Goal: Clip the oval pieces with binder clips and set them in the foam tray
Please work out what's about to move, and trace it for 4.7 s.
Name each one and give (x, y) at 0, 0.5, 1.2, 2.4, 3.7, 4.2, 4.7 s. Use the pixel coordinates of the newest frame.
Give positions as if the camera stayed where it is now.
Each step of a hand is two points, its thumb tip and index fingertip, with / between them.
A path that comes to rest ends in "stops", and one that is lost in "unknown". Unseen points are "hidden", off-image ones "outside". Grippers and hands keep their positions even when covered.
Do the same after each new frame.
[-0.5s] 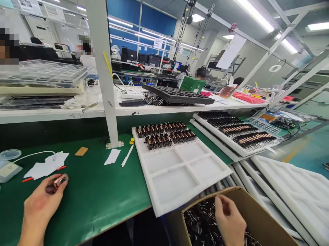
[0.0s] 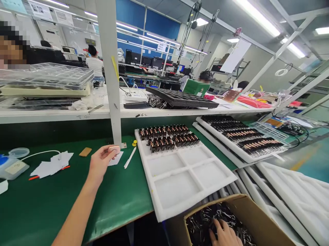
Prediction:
rose-gold oval piece: (115, 150) (117, 158) (124, 157) (127, 159) (123, 158) stops
black binder clip: hidden hidden (151, 153) (132, 157) (129, 158) stops
left hand: (118, 150)/(115, 146) (129, 156)/(126, 154) (128, 156)/(125, 154) (128, 159)/(129, 155) (127, 157)/(126, 153) stops

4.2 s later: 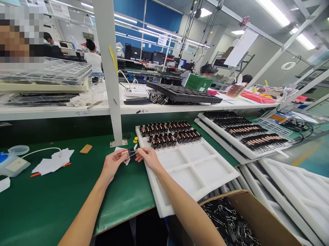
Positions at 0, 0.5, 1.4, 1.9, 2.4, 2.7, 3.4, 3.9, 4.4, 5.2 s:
rose-gold oval piece: (124, 155) (123, 155) (120, 151) (121, 151) (123, 151) (122, 152) (132, 160) (129, 158) (128, 156) (125, 159)
black binder clip: (131, 154) (131, 154) (120, 160) (120, 160) (122, 161) (121, 161) (124, 160) (121, 158) (120, 157) (118, 159)
black binder clip: hidden hidden hidden hidden (233, 232) (250, 225) (137, 151) (132, 152) (136, 152) (133, 157)
left hand: (129, 154)/(128, 149) (127, 153)/(126, 149) (124, 151)/(122, 147) (125, 151)/(123, 147) (127, 153)/(125, 147) (128, 153)/(126, 147) (133, 159)/(134, 155) (131, 157)/(131, 154) stops

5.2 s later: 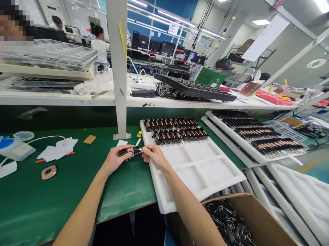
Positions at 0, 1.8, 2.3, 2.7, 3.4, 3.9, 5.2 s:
rose-gold oval piece: (49, 172) (50, 176) (138, 148) (136, 150) stops
left hand: (133, 152)/(134, 147) (64, 166)/(56, 168) (144, 149)/(142, 143) (141, 152)/(140, 146) stops
right hand: (142, 148)/(141, 153) (200, 159)/(201, 155) unknown

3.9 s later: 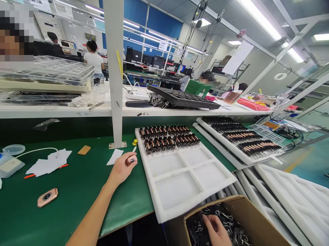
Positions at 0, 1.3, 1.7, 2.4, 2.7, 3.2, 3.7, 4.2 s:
rose-gold oval piece: (131, 160) (131, 159) (131, 158) (123, 151) (128, 151) (130, 152) stops
black binder clip: hidden hidden (198, 189) (137, 145) (137, 152) (139, 157) (136, 155) (136, 155)
left hand: (136, 160)/(136, 155) (136, 160)/(136, 155) (137, 158)/(134, 152) (126, 150)/(123, 148) (128, 151)/(126, 148) (129, 153)/(128, 149) (134, 154)/(131, 151) (134, 155)/(131, 151)

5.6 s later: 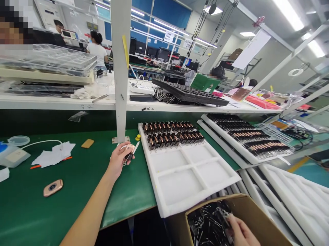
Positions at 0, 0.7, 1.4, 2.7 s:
rose-gold oval piece: (126, 148) (137, 156) stops
left hand: (132, 147)/(130, 143) (140, 156)/(140, 155) (142, 155)/(141, 153) (141, 158)/(141, 151)

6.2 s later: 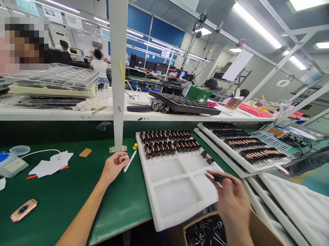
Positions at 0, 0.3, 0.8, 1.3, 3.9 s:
black binder clip: (218, 178) (162, 160) (141, 150) (136, 161) (119, 166)
left hand: (130, 159)/(127, 155) (129, 159)/(126, 155) (124, 154)/(122, 152) stops
right hand: (225, 178)/(218, 175) (165, 148)/(172, 154) (144, 152)/(143, 157) (141, 156)/(139, 162) unknown

